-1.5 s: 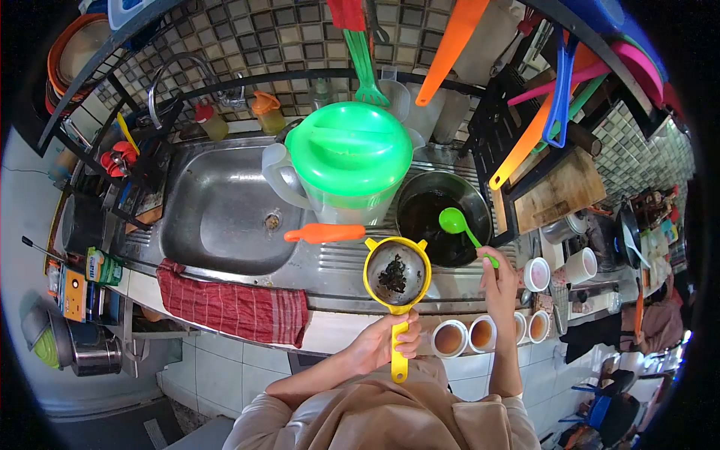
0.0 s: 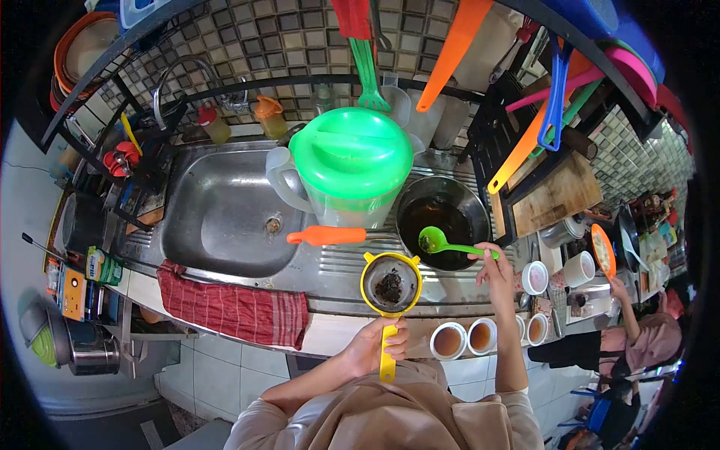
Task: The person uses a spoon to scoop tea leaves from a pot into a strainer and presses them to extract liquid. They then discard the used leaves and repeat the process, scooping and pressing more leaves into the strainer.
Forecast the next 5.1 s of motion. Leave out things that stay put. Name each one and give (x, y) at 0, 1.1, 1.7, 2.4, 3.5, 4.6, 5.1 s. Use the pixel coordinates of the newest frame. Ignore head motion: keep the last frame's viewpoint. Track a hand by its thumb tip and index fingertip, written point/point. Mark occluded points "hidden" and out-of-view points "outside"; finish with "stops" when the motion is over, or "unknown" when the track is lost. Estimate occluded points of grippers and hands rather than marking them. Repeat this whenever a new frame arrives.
small green plastic ladle: (449, 245) (424, 276) (417, 274) (399, 282) (455, 250) (459, 244) (462, 239)
right hand: (488, 250)/(478, 247) (478, 278)/(464, 273) (462, 293)/(450, 288) (447, 321)/(440, 316) (483, 256)/(479, 252) (508, 248)/(497, 244) (517, 242)/(504, 238)

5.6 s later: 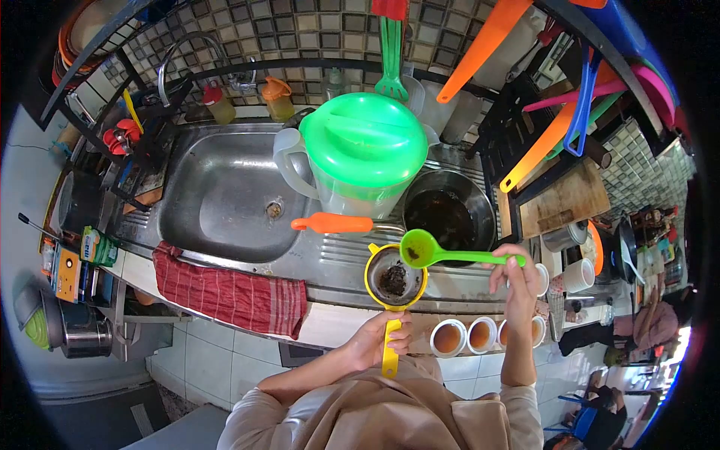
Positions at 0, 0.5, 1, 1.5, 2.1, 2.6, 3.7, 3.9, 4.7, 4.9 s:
small green plastic ladle: (446, 254) (411, 270) (447, 249) (471, 236) (461, 244) (466, 240) (429, 270) (435, 269) (447, 263) (449, 263)
left hand: (401, 313)/(401, 324) (401, 312)/(400, 325) (400, 313)/(400, 325) (414, 314)/(416, 327) (408, 313)/(408, 324) (403, 312)/(404, 323) (401, 313)/(402, 324) (402, 313)/(401, 325) (415, 315)/(416, 325) (416, 314)/(417, 324)
right hand: (512, 257)/(497, 252) (453, 318)/(448, 304) (495, 284)/(484, 277) (500, 253)/(495, 246) (501, 248)/(492, 242) (517, 243)/(506, 237) (475, 294)/(467, 285) (481, 289)/(472, 281) (523, 283)/(504, 273) (527, 282)/(508, 272)

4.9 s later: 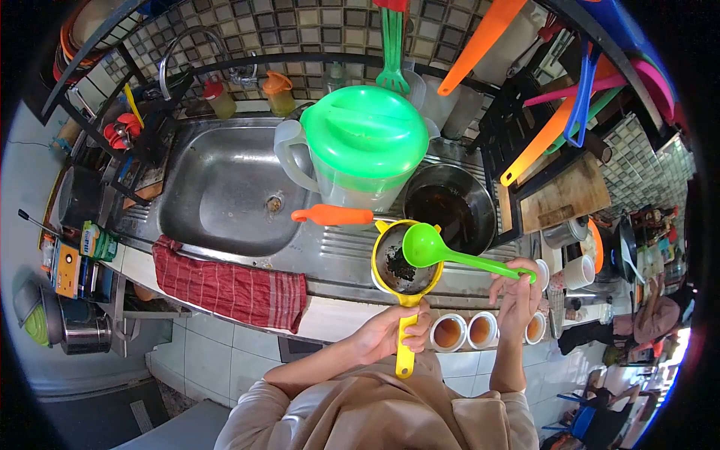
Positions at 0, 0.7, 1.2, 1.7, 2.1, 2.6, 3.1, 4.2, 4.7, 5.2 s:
yellow mesh strainer: (407, 269) (404, 270) (396, 278) stops
small green plastic ladle: (450, 255) (454, 256) (428, 273) (416, 276) (418, 273) (408, 274) (410, 272) (397, 271) (414, 274) (394, 270)
left hand: (417, 307)/(417, 317) (414, 307)/(415, 316) (393, 292)/(402, 317) (394, 292)/(402, 316) (393, 291)/(401, 315) (393, 291)/(402, 314) (392, 292)/(400, 314) (394, 296)/(401, 314) (394, 293)/(403, 313) (392, 294)/(398, 316)
right hand: (528, 275)/(509, 265) (536, 292)/(519, 275) (459, 284)/(458, 277) (440, 284)/(430, 291) (440, 277)/(430, 285) (423, 289)/(416, 304) (437, 250)/(429, 279) (404, 240)/(402, 269) (446, 248)/(429, 274) (398, 256)/(400, 279)

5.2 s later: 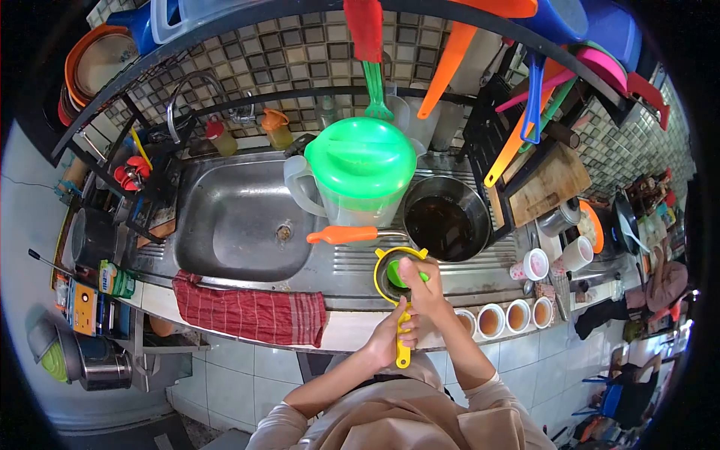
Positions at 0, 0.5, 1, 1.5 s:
small green plastic ladle: (401, 273) (401, 271) (416, 267) (400, 270)
right hand: (402, 260)/(407, 281) (389, 283)/(388, 286) (446, 237)/(436, 265) (410, 257)/(414, 280)

